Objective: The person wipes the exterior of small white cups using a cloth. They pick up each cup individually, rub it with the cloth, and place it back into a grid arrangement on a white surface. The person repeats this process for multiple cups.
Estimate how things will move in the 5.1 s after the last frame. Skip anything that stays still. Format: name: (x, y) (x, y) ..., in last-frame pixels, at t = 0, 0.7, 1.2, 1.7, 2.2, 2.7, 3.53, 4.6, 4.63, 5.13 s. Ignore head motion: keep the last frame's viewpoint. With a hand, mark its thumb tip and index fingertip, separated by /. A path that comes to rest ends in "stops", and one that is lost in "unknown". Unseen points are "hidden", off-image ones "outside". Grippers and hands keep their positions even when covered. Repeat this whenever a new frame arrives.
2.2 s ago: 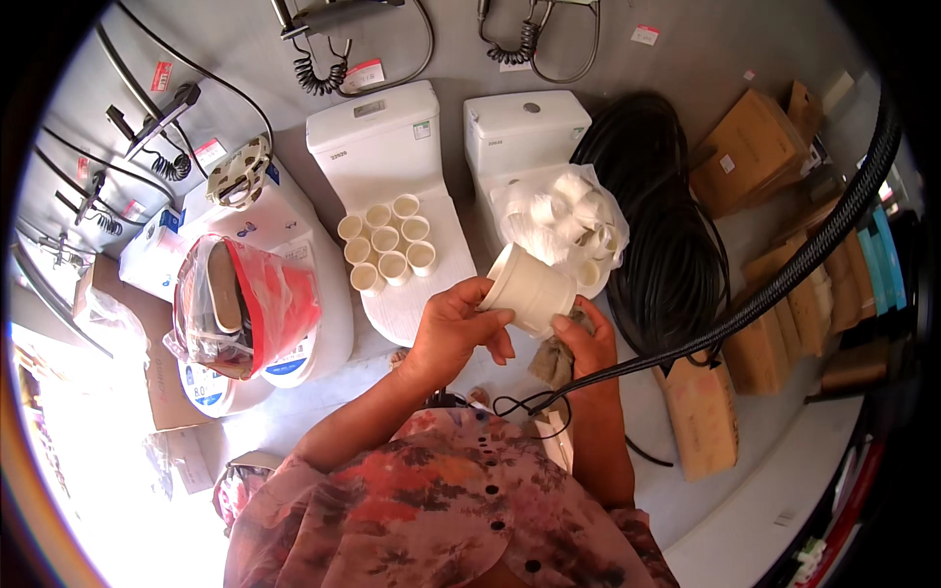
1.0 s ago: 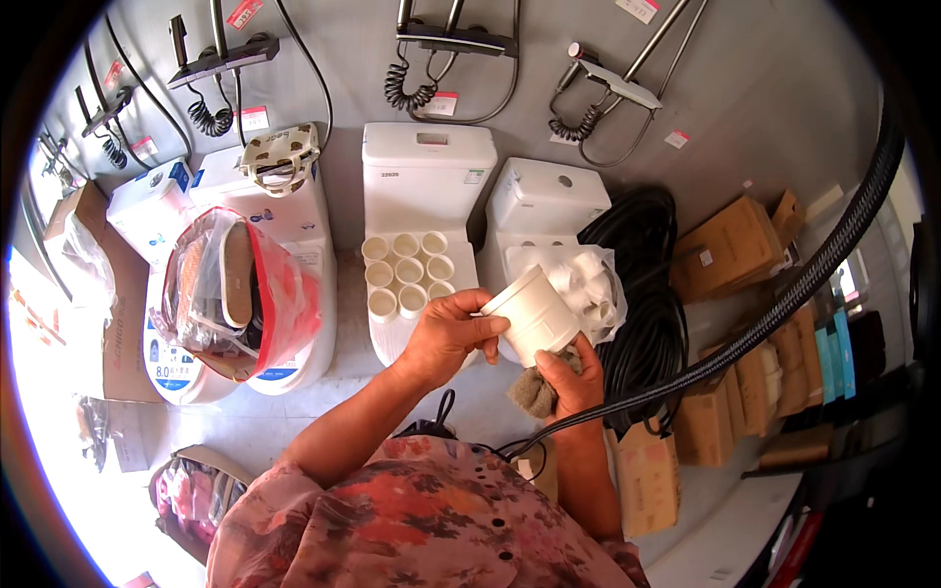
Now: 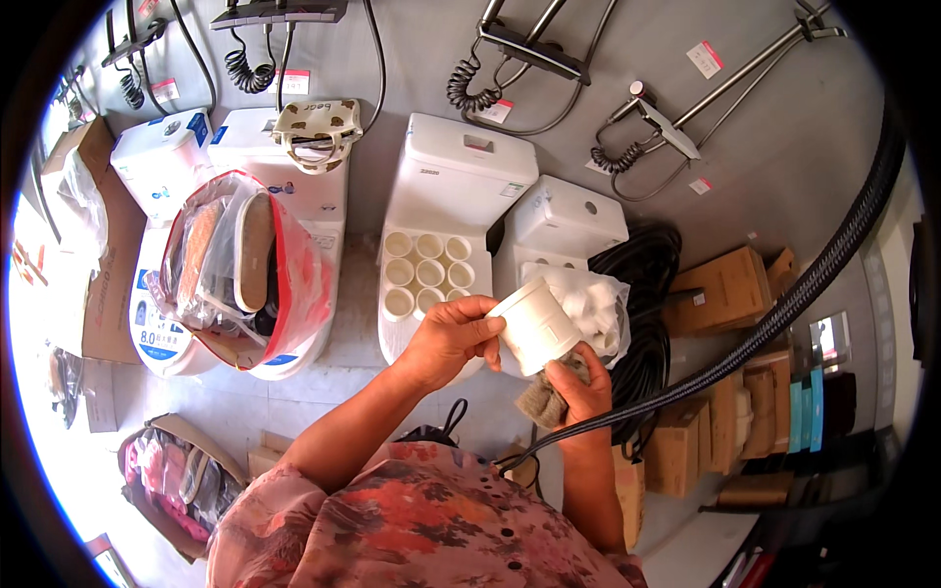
white plastic cup: (534, 325) (501, 357) (497, 301) (483, 287) (466, 273) (465, 292) (468, 325) (477, 352) (475, 352) (477, 341)
gray-brown cloth: (548, 395) (547, 369) (543, 326) (524, 321) (509, 308) (504, 322) (501, 368) (512, 390) (511, 390) (513, 398)
left hand: (497, 319)/(511, 311) (493, 330)/(504, 309) (475, 325)/(492, 312) (450, 304)/(467, 293) (445, 298)/(456, 286) (452, 316)/(460, 300) (441, 322)/(475, 323) (457, 368)/(480, 352) (455, 366)/(480, 352) (473, 390)/(488, 366)
right hand: (554, 366)/(557, 348) (526, 352)/(539, 336) (529, 293)/(538, 295) (508, 303)/(515, 277) (486, 292)/(505, 275) (489, 294)/(505, 296) (489, 344)/(506, 315) (508, 367)/(522, 325) (507, 369)/(521, 325) (505, 368)/(517, 344)

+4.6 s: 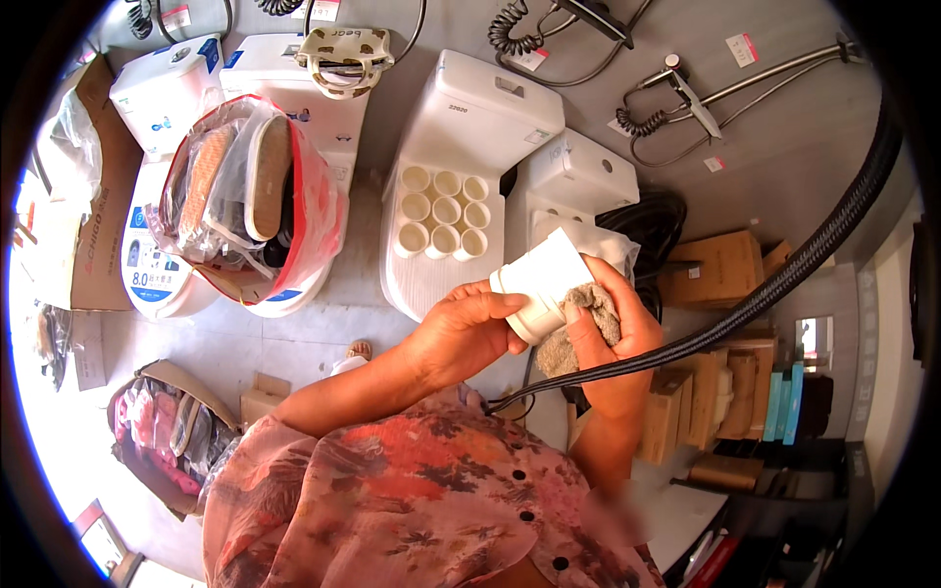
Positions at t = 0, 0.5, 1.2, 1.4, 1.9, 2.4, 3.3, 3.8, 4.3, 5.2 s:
white plastic cup: (543, 284) (540, 273) (522, 288) (525, 285) (506, 267) (484, 259) (470, 272) (467, 278) (469, 276) (664, 334)
gray-brown cloth: (578, 325) (573, 334) (558, 326) (561, 333) (542, 308) (523, 297) (498, 293) (496, 301) (503, 324) (667, 360)
left hand: (521, 297)/(544, 285) (531, 325)/(548, 300) (508, 316)/(522, 304) (500, 302)/(519, 292) (492, 293)/(512, 275) (475, 299)/(492, 268) (458, 273)/(475, 266) (441, 275)/(467, 269) (475, 305)/(480, 285) (661, 338)/(656, 332)
right hand: (576, 303)/(591, 261) (568, 303)/(580, 280) (543, 308)/(549, 264) (549, 309)/(560, 277) (534, 283)/(546, 256) (499, 286)/(522, 239) (481, 290)/(500, 255) (477, 295)/(493, 262) (490, 300)/(498, 273) (667, 351)/(670, 336)

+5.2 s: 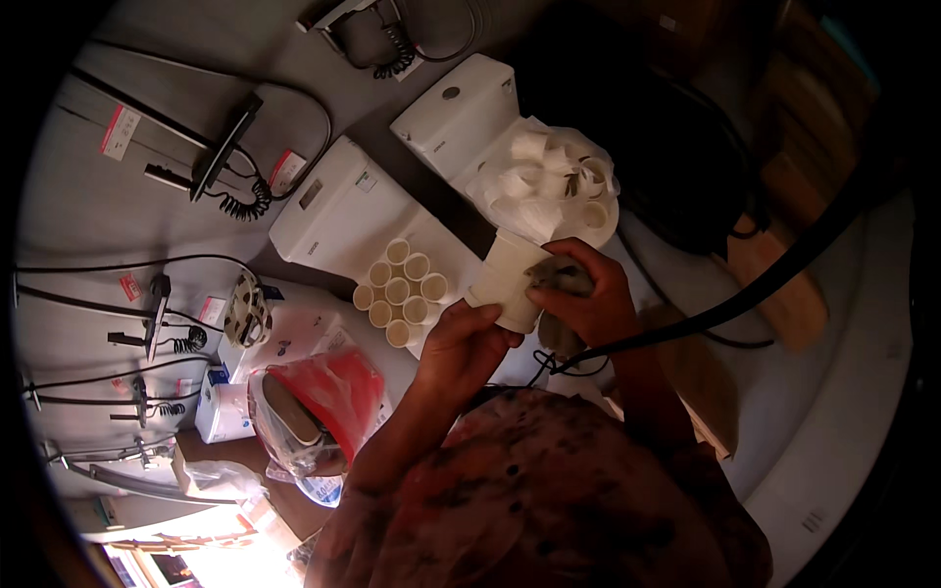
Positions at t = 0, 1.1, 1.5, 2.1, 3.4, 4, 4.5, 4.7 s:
white plastic cup: (509, 279) (555, 264) (566, 248) (561, 273) (491, 280) (544, 277) (588, 265) (608, 264)
gray-brown cloth: (560, 291) (603, 284) (630, 280) (582, 299) (534, 312) (555, 315) (598, 294) (616, 290)
left hand: (489, 305)/(510, 278) (558, 301)/(562, 277) (566, 292)/(568, 263) (567, 308)/(573, 290) (484, 296)/(497, 286) (371, 313)/(383, 316) (398, 288)/(409, 290) (441, 260)/(454, 263)
right hand: (533, 295)/(540, 255) (587, 273)/(583, 233) (626, 247)/(618, 228) (584, 301)/(580, 292) (518, 293)/(520, 268) (557, 291)/(563, 286) (599, 271)/(602, 268) (616, 269)/(619, 268)

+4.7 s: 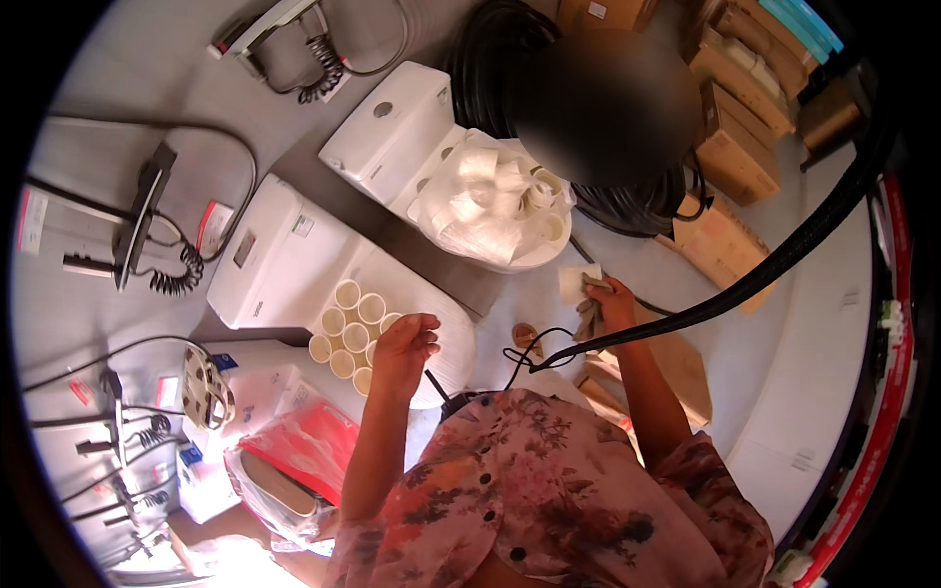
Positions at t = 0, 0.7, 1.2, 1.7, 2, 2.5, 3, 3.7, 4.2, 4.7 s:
white plastic cup: (579, 284) (626, 310) (629, 298) (580, 236) (527, 207) (500, 194) (499, 209) hidden hidden hidden
gray-brown cloth: (591, 309) (638, 330) (636, 320) (595, 265) (546, 229) (505, 227) (512, 234) (526, 239) (522, 228) (564, 239)
left hand: (414, 319)/(429, 320) (547, 210)/(523, 205) (563, 214)/(547, 210) (528, 248)/(531, 250) (523, 249)/(527, 249) (519, 248)/(523, 244) (522, 246)/(528, 241) (522, 251)/(527, 249) (521, 256)/(525, 256) (502, 279)/(507, 277)
right hand: (589, 288)/(591, 285) (637, 315)/(636, 312) (639, 308)/(639, 303) (593, 244)/(593, 241) (541, 210)/(539, 202) (501, 208)/(498, 193) (517, 228)/(515, 213) (517, 237)/(514, 232) (516, 227)/(514, 220) (554, 226)/(551, 222)

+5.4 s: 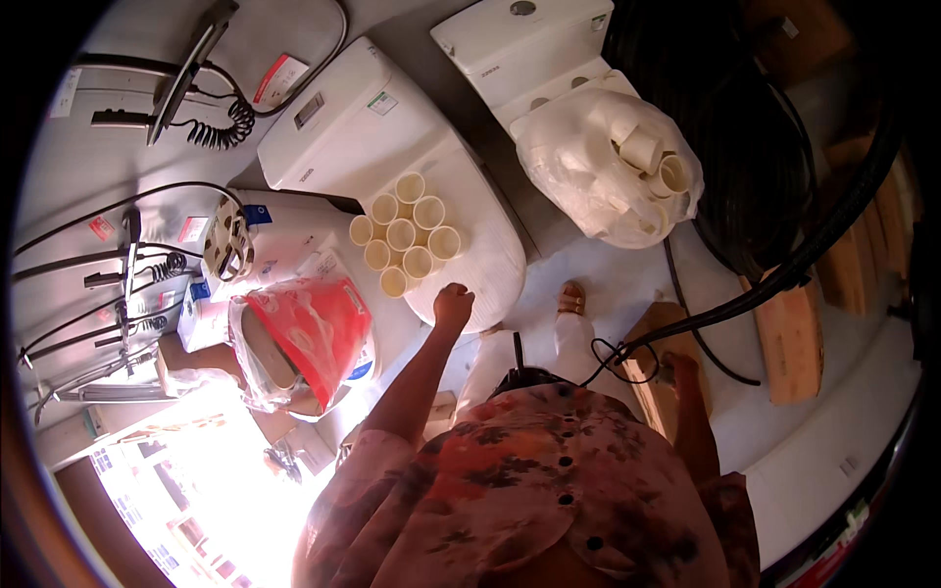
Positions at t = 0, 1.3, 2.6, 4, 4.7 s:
white plastic cup: (444, 243) (451, 243) (487, 296) (433, 436) (404, 421)
gray-brown cloth: (668, 372) hidden (671, 282) (436, 431) (424, 447)
left hand: (474, 293)/(469, 290) (485, 275)/(474, 259) (468, 304)/(456, 309) (407, 426)/(387, 419) (377, 473)/(388, 402)
right hand: (669, 353)/(667, 354) (665, 390)/(665, 387) (699, 268)/(683, 255) (420, 432)/(419, 409) (399, 428)/(410, 416)

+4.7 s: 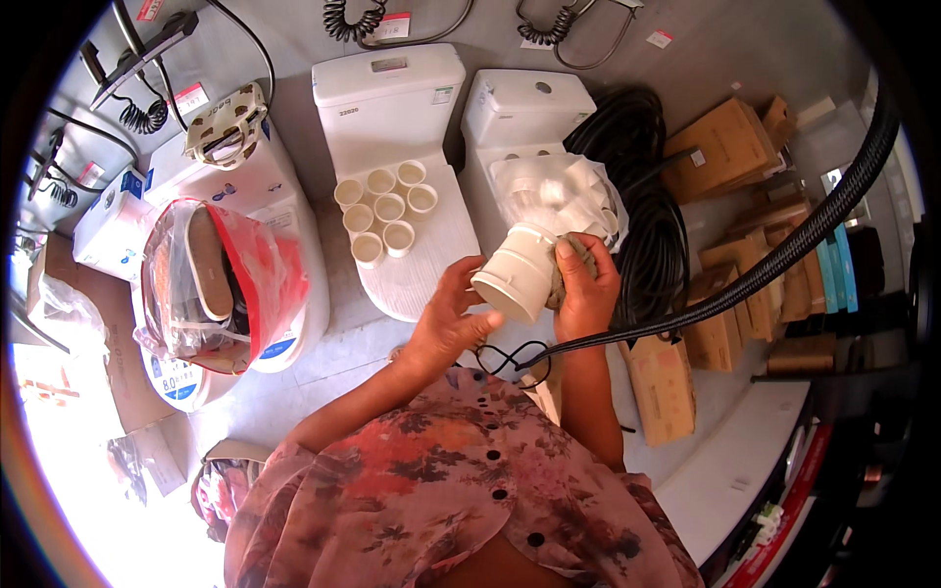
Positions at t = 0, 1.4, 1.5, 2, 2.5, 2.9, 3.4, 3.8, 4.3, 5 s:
white plastic cup: (518, 272) (505, 287) (502, 289) (498, 279) (497, 283) (488, 300) (498, 292) (493, 294) (478, 294) (460, 275)
gray-brown cloth: (569, 268) (548, 306) (540, 301) (538, 289) (551, 294) (510, 307) (539, 318) (561, 310) (490, 302) (496, 289)
left hand: (501, 313)/(484, 267) (506, 318)/(487, 273) (505, 329)/(474, 268) (499, 317)/(472, 261) (489, 303)/(480, 269) (506, 336)/(481, 284) (485, 316)/(481, 278) (495, 331)/(472, 282) (483, 323)/(469, 279) (461, 298)/(451, 267)
right hand: (560, 243)/(562, 240) (533, 298)/(546, 253) (523, 294)/(537, 248) (517, 277)/(527, 244) (556, 270)/(562, 252) (509, 297)/(508, 281) (534, 303)/(551, 264) (607, 274)/(600, 260) (519, 308)/(514, 270) (503, 308)/(513, 269)

